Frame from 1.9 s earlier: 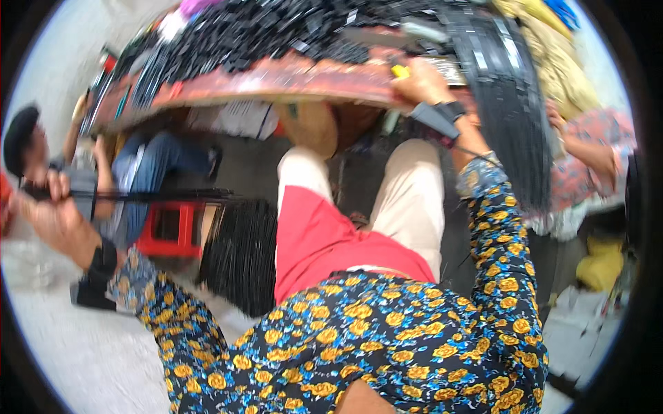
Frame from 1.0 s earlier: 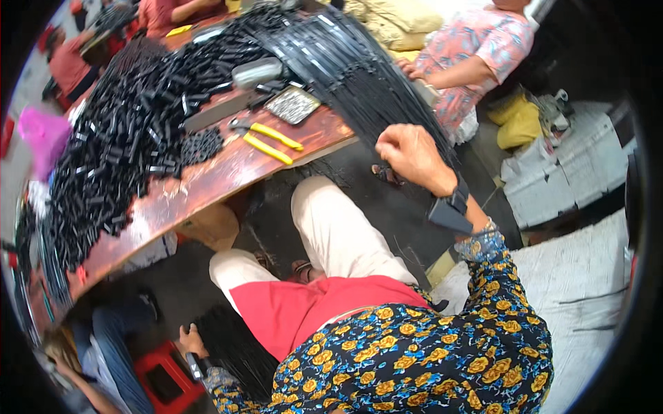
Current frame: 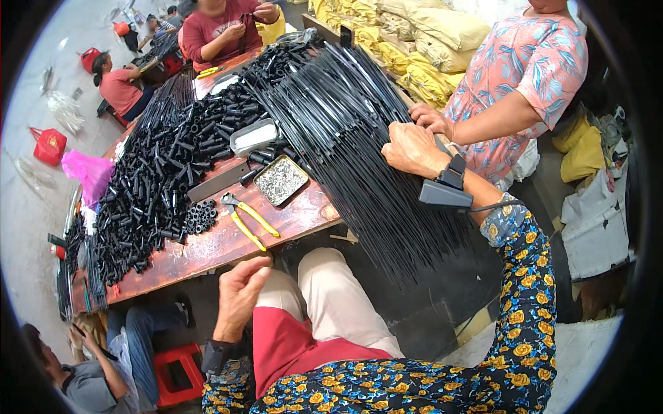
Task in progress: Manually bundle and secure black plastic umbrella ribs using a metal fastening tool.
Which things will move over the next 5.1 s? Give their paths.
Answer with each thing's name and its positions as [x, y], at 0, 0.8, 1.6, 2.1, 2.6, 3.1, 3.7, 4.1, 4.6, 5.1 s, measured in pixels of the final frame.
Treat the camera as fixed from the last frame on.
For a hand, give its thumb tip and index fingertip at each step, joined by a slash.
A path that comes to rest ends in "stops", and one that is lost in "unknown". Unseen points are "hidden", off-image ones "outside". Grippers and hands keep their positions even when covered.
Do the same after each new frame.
bundle of black umbrella ribs: hidden hidden hidden [405, 103] [455, 26] outside [449, 8] [435, 30] [420, 44] [409, 17]
left hand: [267, 272]/[268, 262] [260, 294]/[266, 282] [299, 241]/[306, 231] [393, 162]/[393, 135] [411, 171]/[409, 142] [419, 163]/[421, 135] [406, 113]/[403, 96] [374, 96]/[369, 93] [345, 74]/[338, 75] [330, 110]/[327, 106]
right hand: [391, 146]/[399, 144] [387, 120]/[399, 121] [391, 120]/[395, 126] [383, 139]/[394, 130] [444, 34]/[435, 20] [418, 16]/[419, 23] [446, 27]/[439, 24] [449, 72]/[447, 78] [431, 84]/[436, 97] [415, 64]/[410, 93]

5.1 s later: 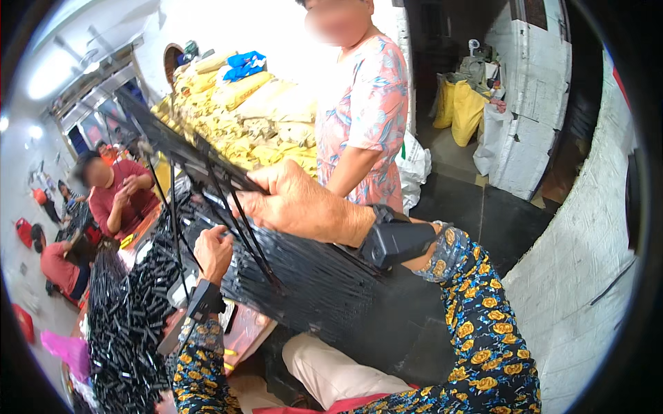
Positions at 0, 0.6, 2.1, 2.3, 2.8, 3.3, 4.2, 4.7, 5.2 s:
bundle of black umbrella ribs: [218, 171] [171, 362] outside outside outside outside outside outside outside
left hand: [226, 237]/[223, 234] [207, 403]/[210, 399] outside outside outside outside outside outside outside
right hand: [232, 200]/[241, 216] [80, 277]/[92, 299] outside outside outside outside outside outside outside

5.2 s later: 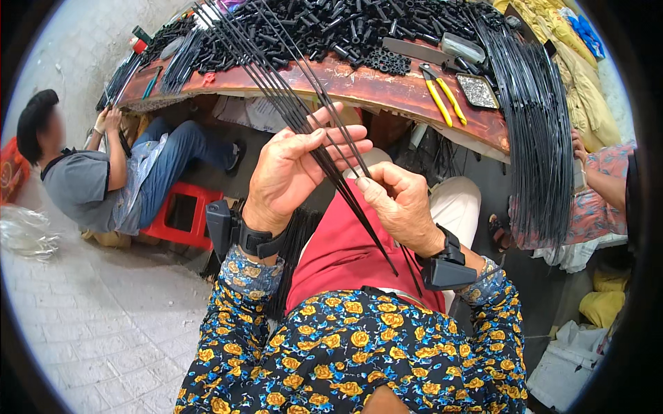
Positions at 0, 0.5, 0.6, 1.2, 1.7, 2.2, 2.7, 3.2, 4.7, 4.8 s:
bundle of black umbrella ribs: [304, 122] [307, 118] [308, 116] [366, 91] [413, 56] outside [397, 49] [388, 65] [440, 79] [440, 79]
left hand: [318, 128]/[342, 108] [313, 111]/[334, 94] [312, 108]/[335, 89] [389, 72]/[396, 49] [466, 77]/[462, 54] outside [421, 76]/[432, 74] [395, 106]/[394, 96] [439, 17]/[449, 21] [438, 16]/[449, 21]
right hand: [360, 185]/[362, 185] [346, 197]/[338, 204] [349, 195]/[338, 200] [382, 185]/[361, 184] [401, 195]/[397, 188] [422, 57]/[424, 65] [397, 146]/[397, 145] [397, 160]/[396, 158] [425, 172]/[426, 173] [431, 164]/[431, 163]

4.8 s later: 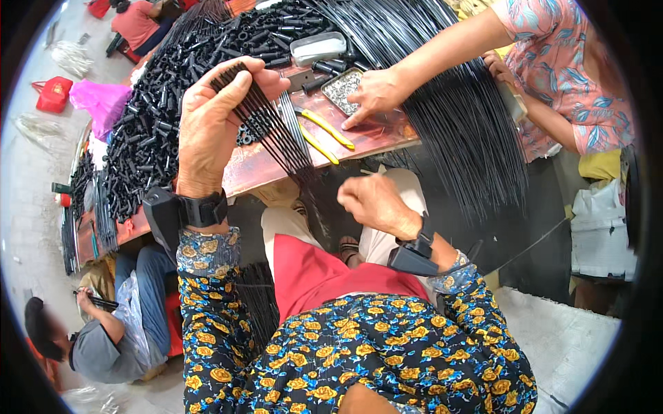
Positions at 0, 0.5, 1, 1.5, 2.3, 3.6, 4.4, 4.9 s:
yellow-handled cutting pliers: [318, 130] [318, 130] [333, 110] [314, 128] [385, 172] [369, 182] [338, 141] [329, 134]
bundle of black umbrella ribs: [287, 148] [282, 158] [293, 129] [289, 139] [293, 138] [298, 136] [289, 144] [290, 139]
left hand: [241, 74]/[258, 65] [239, 82]/[255, 71] [246, 63]/[263, 61] [252, 81]/[262, 75] [260, 75]/[273, 70] [266, 73]/[278, 66] [256, 64]/[274, 57] [264, 64]/[284, 57]
right hand: [346, 198]/[347, 195] [324, 150]/[331, 131] [330, 149]/[339, 128] [312, 148]/[315, 131] [363, 190]/[351, 177] [350, 199]/[347, 193] [335, 155]/[349, 132] [329, 113]/[335, 109]

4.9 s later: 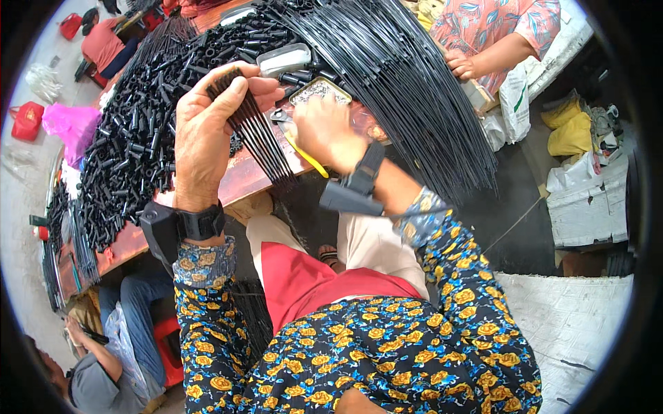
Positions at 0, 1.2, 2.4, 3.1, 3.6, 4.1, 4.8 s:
left hand: [238, 78]/[256, 70] [248, 79]/[264, 72] [247, 83]/[261, 76] [255, 88]/[271, 79] [261, 88]/[275, 76] [266, 90]/[279, 88] [274, 95]/[284, 90]
right hand: [299, 123]/[304, 118] [281, 43]/[281, 41] [295, 68]/[258, 67] [293, 62]/[272, 65] [287, 57]/[267, 63] [289, 59]/[268, 63] [288, 60]/[259, 55]

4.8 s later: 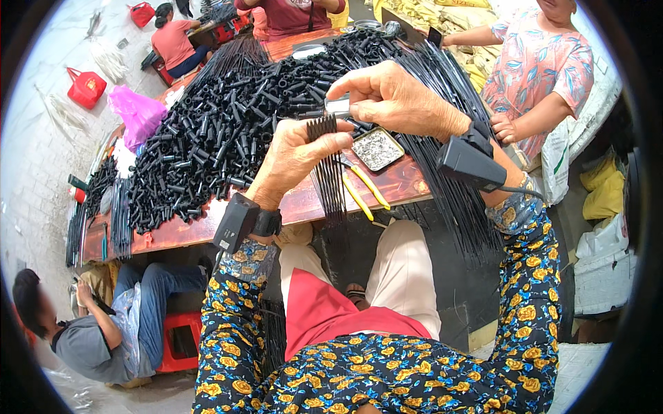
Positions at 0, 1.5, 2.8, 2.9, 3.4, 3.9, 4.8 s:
bundle of black umbrella ribs: [330, 188] [319, 189] [331, 229] [333, 220] [342, 207] [330, 190] [330, 235]
thin metal wire: [326, 116] [306, 157] [328, 283] [343, 310] [350, 216] [324, 148] [332, 318]
left hand: [341, 135]/[349, 132] [333, 189]/[330, 159] [348, 186]/[335, 157] [350, 189]/[336, 161] [347, 184]/[337, 156] [344, 191]/[332, 160] [340, 183]/[326, 153]
right hand: [357, 108]/[334, 98] [310, 206]/[302, 181] [320, 246]/[332, 236] [328, 263]/[337, 252] [347, 142]/[347, 139] [359, 103]/[357, 102] [345, 105]/[343, 105]

